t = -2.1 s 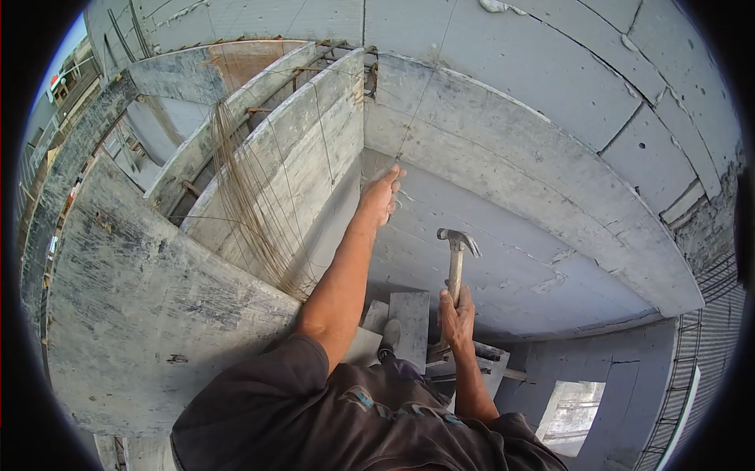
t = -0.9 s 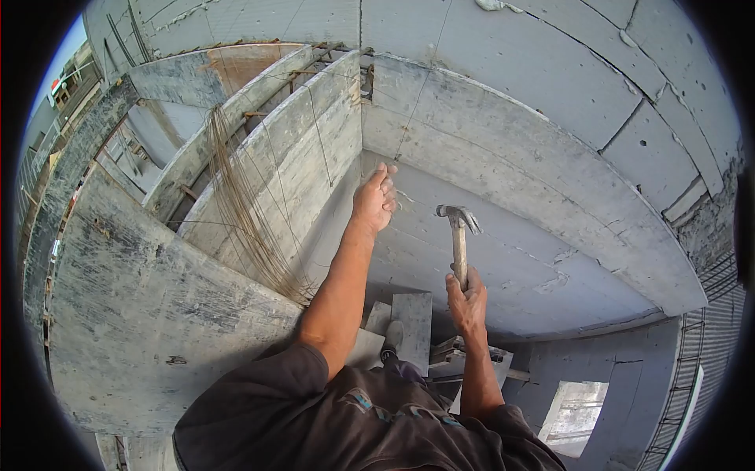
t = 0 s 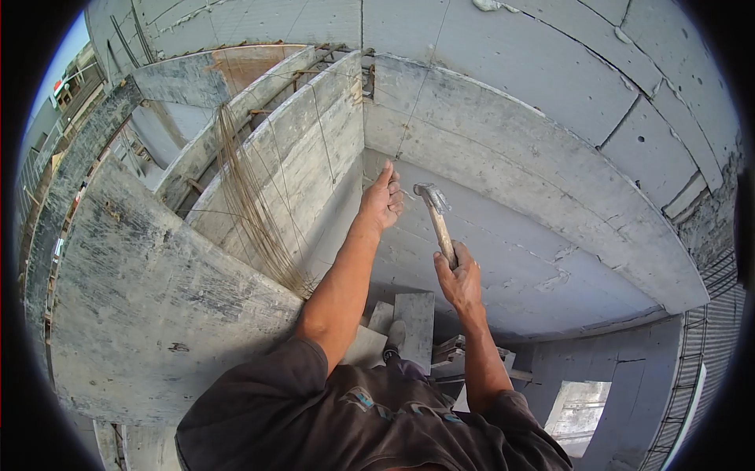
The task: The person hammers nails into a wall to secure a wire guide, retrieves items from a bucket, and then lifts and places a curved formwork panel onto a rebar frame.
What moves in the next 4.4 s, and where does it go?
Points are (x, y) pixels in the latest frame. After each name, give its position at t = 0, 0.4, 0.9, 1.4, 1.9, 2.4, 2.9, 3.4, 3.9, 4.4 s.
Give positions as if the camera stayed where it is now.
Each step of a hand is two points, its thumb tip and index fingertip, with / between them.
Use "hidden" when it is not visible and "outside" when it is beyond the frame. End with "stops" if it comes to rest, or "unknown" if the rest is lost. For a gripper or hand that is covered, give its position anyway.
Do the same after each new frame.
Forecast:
claw hammer with wooden handle: (440, 225) (395, 247) (413, 193) (376, 231) (419, 190) (395, 192) (406, 203) (398, 198) (410, 279) (447, 381)
left hand: (386, 163)/(394, 177) (381, 238)/(387, 249) (390, 289)/(391, 299) (387, 296)/(388, 305) (385, 301)/(386, 311) (388, 301)/(388, 310) (386, 305)/(386, 314) (385, 303)/(385, 312) (388, 320)/(385, 327) (445, 339)/(450, 338)
right hand: (439, 255)/(447, 247) (415, 235)/(423, 223) (425, 216)/(434, 212) (403, 231)/(411, 224) (429, 218)/(435, 213) (412, 217)/(420, 215) (425, 215)/(428, 210) (426, 216)/(424, 209) (403, 299)/(408, 298) (433, 394)/(436, 395)

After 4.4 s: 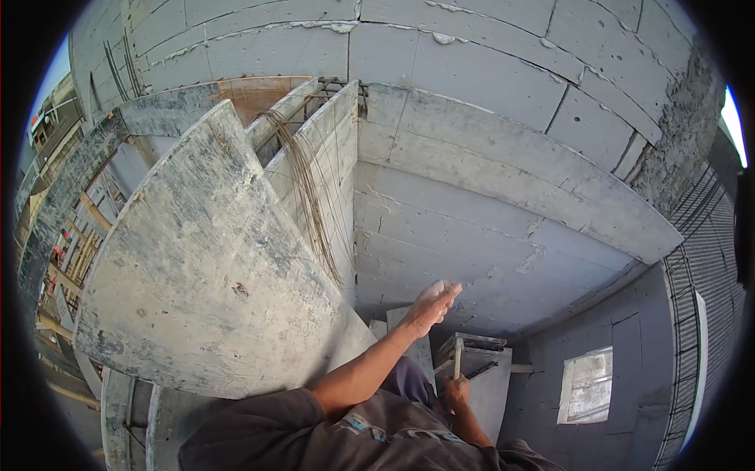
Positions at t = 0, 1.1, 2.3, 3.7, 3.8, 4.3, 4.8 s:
claw hammer with wooden handle: (458, 363) (439, 450) (499, 379) (497, 424) (504, 427) (557, 464) (531, 467)
thin tie wire strand: hidden hidden hidden (605, 137) (638, 216) hidden hidden
left hand: (454, 289)/(456, 295) (606, 404)/(593, 436) (521, 171)/(480, 163) (587, 94)/(579, 84) (633, 166)/(628, 159) (540, 450)/(540, 447) outside
right hand: (448, 377)/(450, 379) (416, 457)/(419, 458) (482, 392)/(481, 392) (480, 433)/(479, 433) (489, 431)/(487, 430) (550, 460)/(542, 451) (515, 465)/(515, 460)

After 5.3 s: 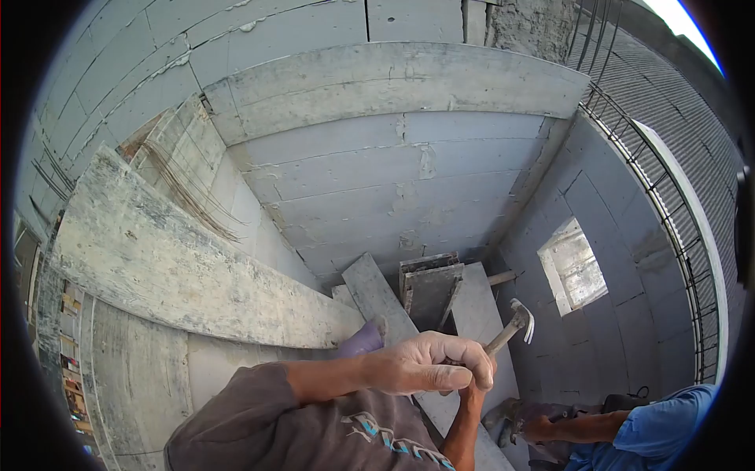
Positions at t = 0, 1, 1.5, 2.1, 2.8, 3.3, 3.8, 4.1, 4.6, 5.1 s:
claw hammer with wooden handle: (503, 338) (454, 118) (445, 117) (442, 107) (435, 120) (445, 120) (432, 106) (441, 110) (437, 117) (444, 102)
thin tie wire strand: hidden (424, 125) (424, 112) stops
left hand: (463, 377)/(480, 384) (409, 127)/(409, 130) (412, 113)/(416, 119) (411, 116)/(413, 124) (408, 113)/(413, 120) (409, 111)/(413, 118) (414, 121)/(417, 126) (412, 123)/(415, 129) (412, 124)/(415, 130) (404, 119)/(408, 126)
right hand: (470, 344)/(472, 343) (437, 131)/(440, 135) (433, 119)/(437, 121) (431, 106)/(435, 109) (428, 123)/(432, 123) (432, 121)/(435, 126) (420, 109)/(424, 110) (431, 110)/(436, 110) (421, 119)/(424, 122) (431, 104)/(435, 108)

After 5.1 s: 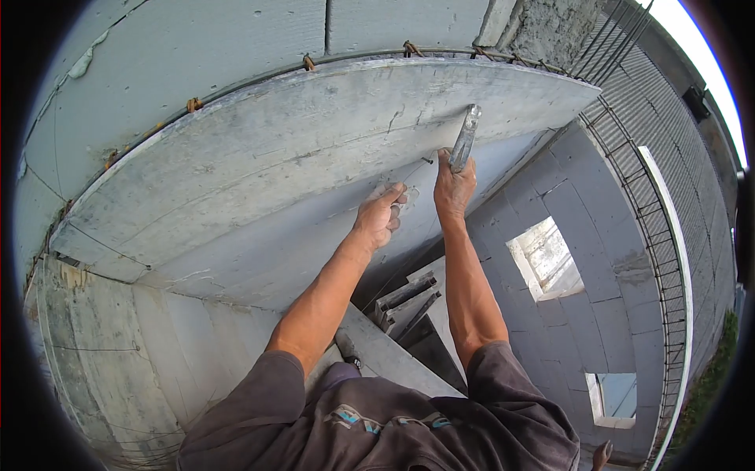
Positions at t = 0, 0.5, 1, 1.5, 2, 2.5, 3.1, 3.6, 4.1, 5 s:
claw hammer with wooden handle: (461, 151) (481, 186) (529, 199) (494, 239) (546, 234) (576, 176) (564, 69) (551, 112) (530, 13) outside
thin tie wire strand: (422, 164) (442, 175) (473, 183) (430, 215) (429, 218) (482, 201) (446, 193) (442, 2) outside outside
steel nail: hidden hidden hidden hidden (485, 241) (505, 190) (489, 53) outside outside outside
left hand: (398, 183)/(401, 188) (405, 170)/(409, 175) (421, 166)/(427, 173) (471, 219)/(472, 229) (454, 229)/(457, 236) (416, 109)/(399, 117) (498, 69)/(482, 56) outside stops
right hand: (440, 155)/(445, 158) (459, 188)/(461, 189) (502, 198)/(501, 194) (469, 248)/(465, 238) (516, 241)/(507, 236) (542, 174)/(531, 178) (528, 52)/(520, 61) (542, 91)/(537, 86) (530, 6)/(521, 2) outside

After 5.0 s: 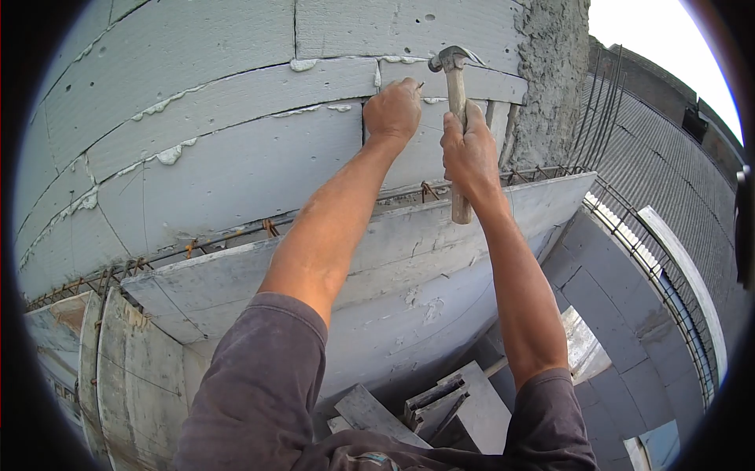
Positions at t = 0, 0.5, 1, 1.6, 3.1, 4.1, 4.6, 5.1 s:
claw hammer with wooden handle: (458, 118) (450, 123) (476, 103) (454, 119) (453, 109) (435, 96) (426, 79) (436, 103)
thin tie wire strand: (427, 147) hidden hidden hidden (428, 104) (413, 101) (412, 95) (418, 101)
left hand: (420, 91)/(413, 90) (418, 91)/(413, 90) (419, 95)/(410, 86) (408, 111)/(391, 96) (411, 79)/(418, 81) (404, 102)/(400, 102) (404, 104)/(398, 104) (403, 108)/(396, 108)
right hand: (450, 117)/(462, 110) (445, 121)/(454, 116) (464, 105)/(474, 102) (446, 117)/(456, 117) (430, 116)/(440, 117) (418, 104)/(421, 108) (413, 88)/(418, 88) (415, 106)/(417, 109)

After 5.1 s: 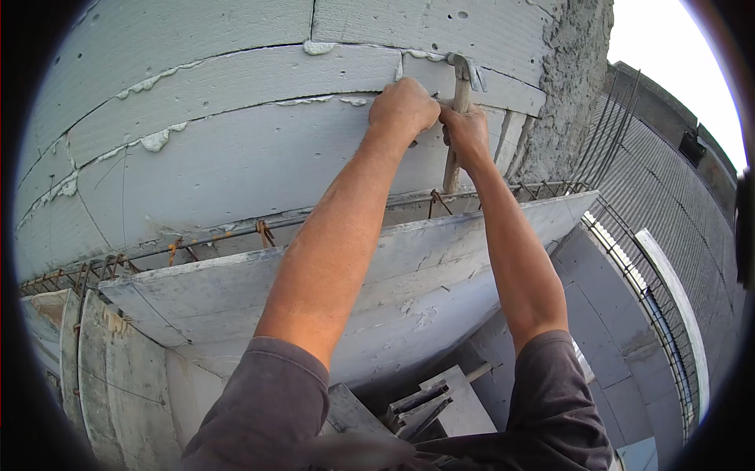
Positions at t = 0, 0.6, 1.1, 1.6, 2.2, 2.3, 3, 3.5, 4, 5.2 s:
claw hammer with wooden handle: (459, 108) (465, 104) (456, 116) (465, 115) (467, 126) (469, 125) (484, 157) (488, 229) (541, 106) (494, 116)
thin tie wire strand: (440, 104) (440, 98) (435, 99) (434, 98) (432, 104) (430, 101) (435, 102) (434, 151) (432, 118) (432, 116)
left hand: (424, 109)/(414, 107) (420, 108)/(412, 107) (421, 112)/(414, 111) (412, 112)/(408, 119) (413, 135)/(418, 142) (407, 129)/(409, 137) (423, 122)/(419, 123) (440, 112)/(443, 120) (431, 115)/(441, 141) (430, 119)/(437, 146)
right hand: (437, 108)/(437, 112) (445, 95)/(450, 102) (435, 97)/(434, 104) (445, 93)/(454, 100) (442, 110)/(452, 123) (440, 111)/(450, 124) (451, 142)/(449, 142) (462, 194)/(463, 186) (524, 85)/(518, 103) (468, 99)/(478, 113)

